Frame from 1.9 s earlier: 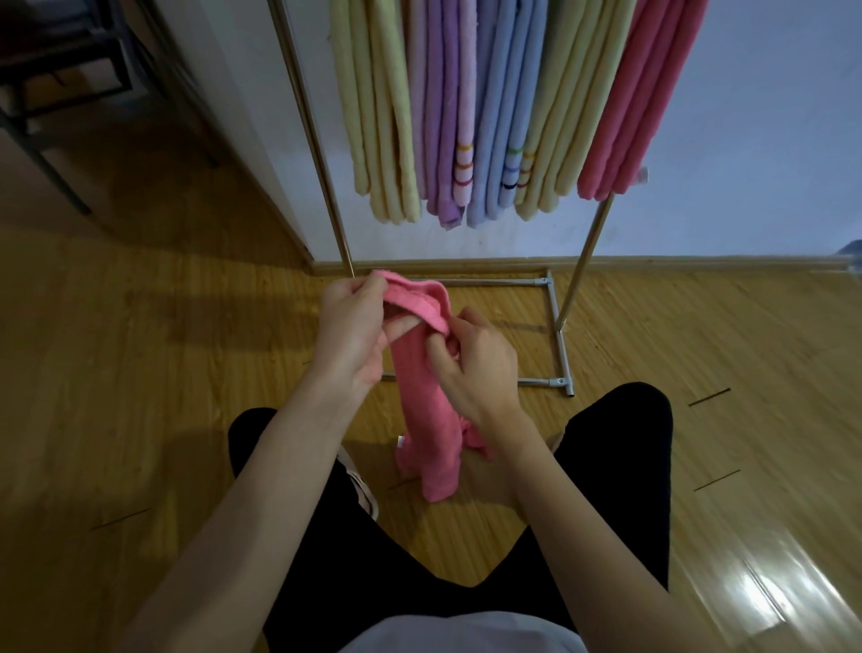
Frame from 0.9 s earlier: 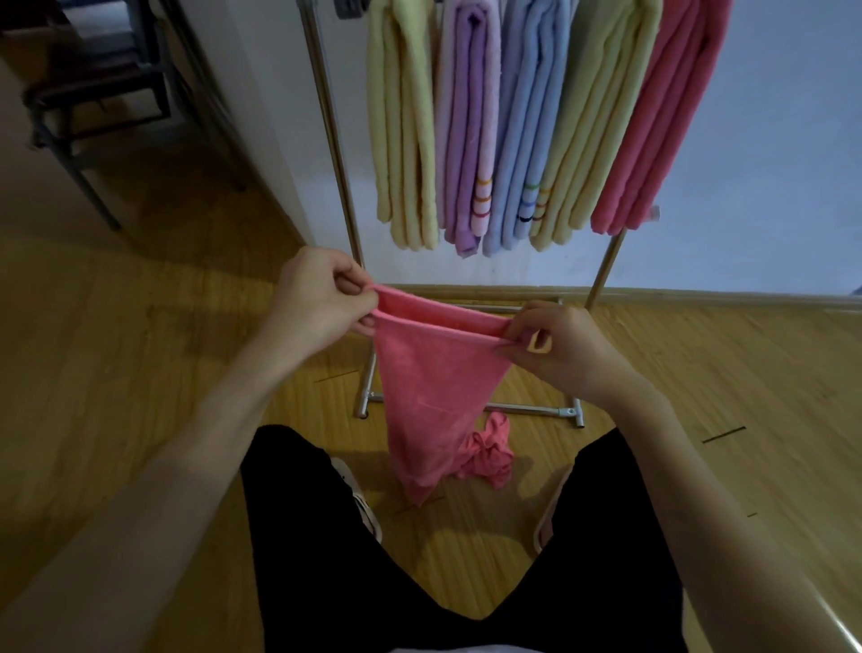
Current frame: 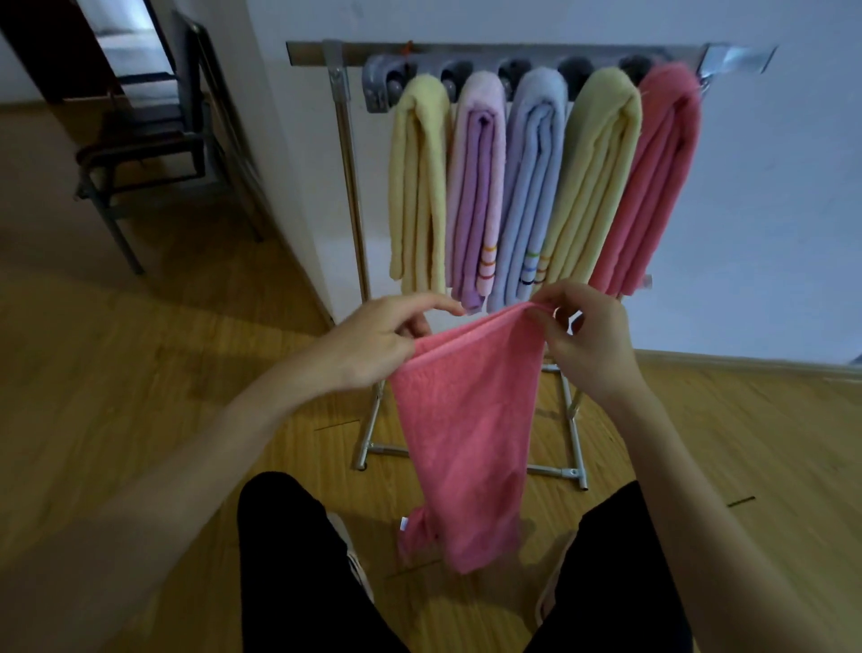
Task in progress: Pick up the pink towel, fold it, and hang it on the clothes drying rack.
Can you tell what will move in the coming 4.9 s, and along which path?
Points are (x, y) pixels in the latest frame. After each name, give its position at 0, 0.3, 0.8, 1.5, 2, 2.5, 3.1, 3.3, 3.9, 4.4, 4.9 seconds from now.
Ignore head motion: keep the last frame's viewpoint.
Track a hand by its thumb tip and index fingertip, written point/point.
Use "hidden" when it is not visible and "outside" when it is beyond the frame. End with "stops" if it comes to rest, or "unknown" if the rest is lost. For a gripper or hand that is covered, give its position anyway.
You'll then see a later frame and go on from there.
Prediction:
pink towel: (471, 444) (454, 457) (456, 466) (450, 465) (448, 434) (463, 410) (479, 396) (488, 418) (453, 396) (444, 371) (412, 289)
left hand: (427, 342)/(472, 312) (444, 391)/(478, 405) (448, 403)/(448, 399) (472, 359)/(451, 356) (474, 323)/(459, 318) (459, 333)/(444, 250) (456, 459)/(458, 449) (455, 443)/(454, 438) (479, 367)/(489, 373) (444, 344)/(445, 351) (359, 270)/(376, 279)
right hand: (538, 316)/(530, 309) (509, 322)/(505, 318) (491, 333)/(487, 329) (475, 350)/(470, 343) (482, 340)/(477, 312) (492, 290)/(486, 275) (541, 276)/(542, 266) (600, 320)/(604, 312) (519, 397)/(509, 395) (478, 347)/(479, 350) (463, 264)/(451, 249)

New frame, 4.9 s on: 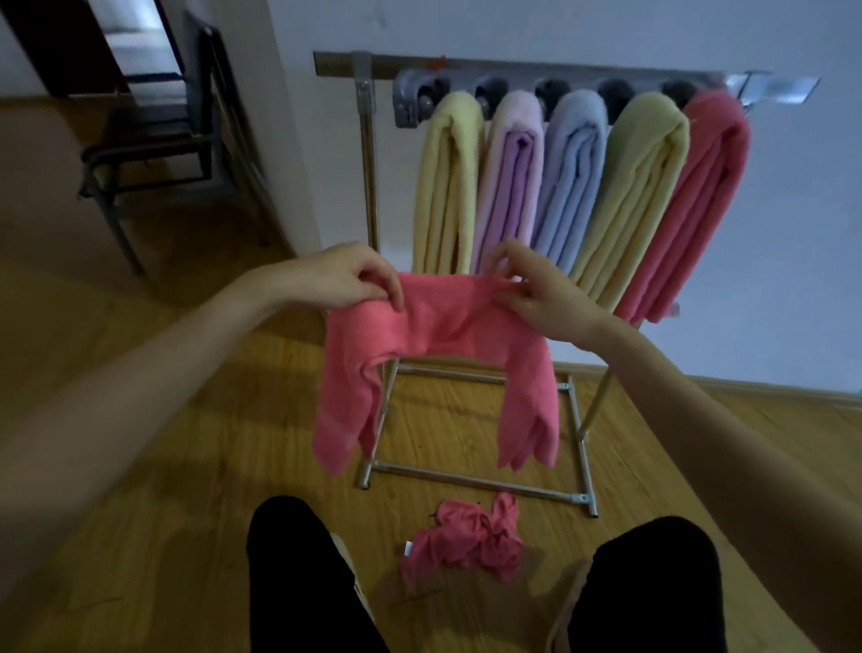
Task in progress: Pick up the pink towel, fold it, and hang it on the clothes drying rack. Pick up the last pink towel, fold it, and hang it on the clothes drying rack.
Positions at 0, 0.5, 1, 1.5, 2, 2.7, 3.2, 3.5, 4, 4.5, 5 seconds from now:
pink towel: (442, 316) (356, 93) (359, 60) (373, 117) (379, 201) (346, 260) (418, 248) stops
pink towel: (466, 539) (466, 539) (466, 539) (466, 539) (466, 539) (466, 539) (466, 539) (466, 539) (466, 539) (475, 536) (477, 515)
left hand: (391, 297)/(408, 308) (333, 153)/(354, 100) (345, 98)/(369, 52) (370, 148)/(386, 109) (388, 227)/(355, 178) (338, 282)/(334, 276) (382, 349)/(380, 343) (404, 438)/(404, 431) (405, 543)/(401, 543) (420, 544)/(413, 553) (432, 528)/(435, 530)
right hand: (500, 293)/(489, 278) (424, 179)/(404, 149) (384, 158)/(413, 89) (395, 201)/(421, 137) (409, 209)/(435, 159) (387, 270)/(396, 249) (420, 369)/(424, 350) (475, 466)/(475, 453) (460, 546)/(454, 525) (452, 553)/(445, 533) (447, 545)/(445, 526)

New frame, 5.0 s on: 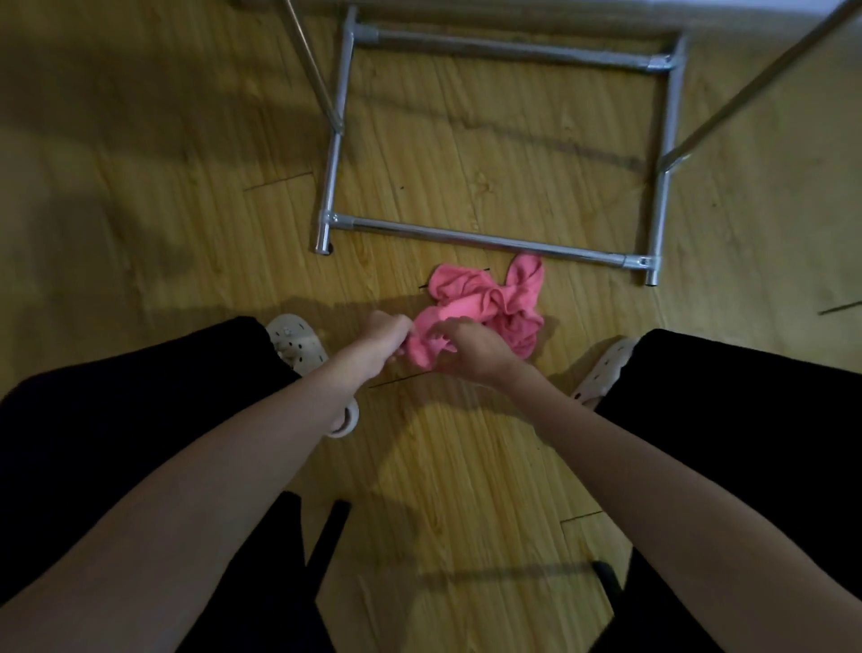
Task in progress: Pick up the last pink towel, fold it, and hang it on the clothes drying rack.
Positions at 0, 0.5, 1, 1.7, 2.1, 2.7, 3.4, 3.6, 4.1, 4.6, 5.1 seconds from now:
pink towel: (482, 310) (494, 456) outside hidden hidden hidden hidden hidden hidden hidden hidden
left hand: (412, 338)/(415, 341) (459, 370)/(468, 381) (661, 625)/(712, 620) (550, 544)/(532, 566) unknown
right hand: (434, 362)/(433, 332) (495, 407)/(497, 394) unknown

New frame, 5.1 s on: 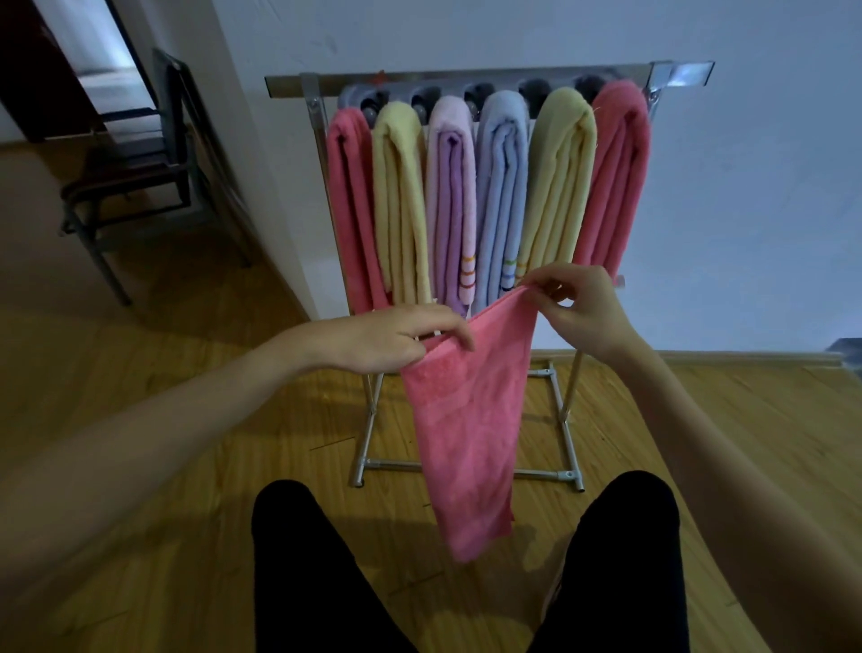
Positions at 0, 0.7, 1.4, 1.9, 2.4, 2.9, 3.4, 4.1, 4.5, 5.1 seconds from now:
pink towel: (471, 417) (481, 454) (466, 441) (487, 419) (477, 418) (495, 402) (473, 395) (447, 386) (421, 345) (373, 260)
left hand: (432, 357)/(481, 351) (479, 403)/(475, 407) (494, 334)/(480, 335) (509, 311)/(500, 306) (472, 442)/(457, 399) (467, 431)/(466, 431) (489, 360)/(474, 371) (465, 344)/(468, 342) (384, 326)/(392, 315) (330, 258)/(346, 242)
right hand: (531, 291)/(519, 283) (515, 330)/(503, 320) (500, 329)/(489, 322) (521, 311)/(510, 293) (500, 317)/(493, 304) (583, 301)/(582, 289) (562, 422)/(566, 403) (473, 364)/(459, 366) (476, 327)/(477, 326) (409, 266)/(384, 261)

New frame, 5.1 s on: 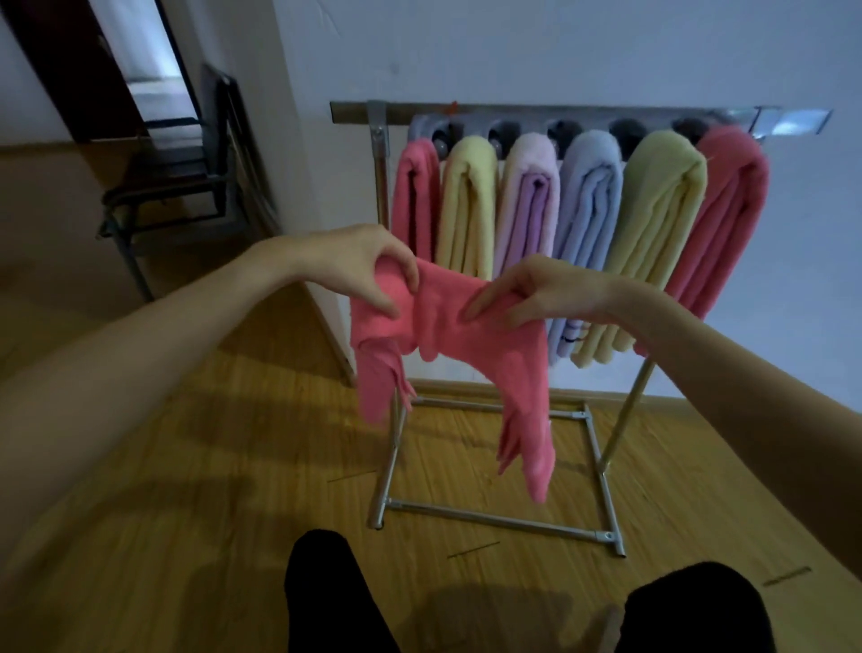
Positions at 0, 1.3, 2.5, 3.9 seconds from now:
pink towel: (451, 316) (425, 207) (441, 242) (406, 246)
left hand: (403, 310)/(421, 292) (384, 167)/(399, 145) (399, 297)/(395, 269) (343, 265)/(350, 260)
right hand: (493, 326)/(464, 318) (440, 219)/(443, 198) (476, 263)/(466, 229) (422, 267)/(427, 258)

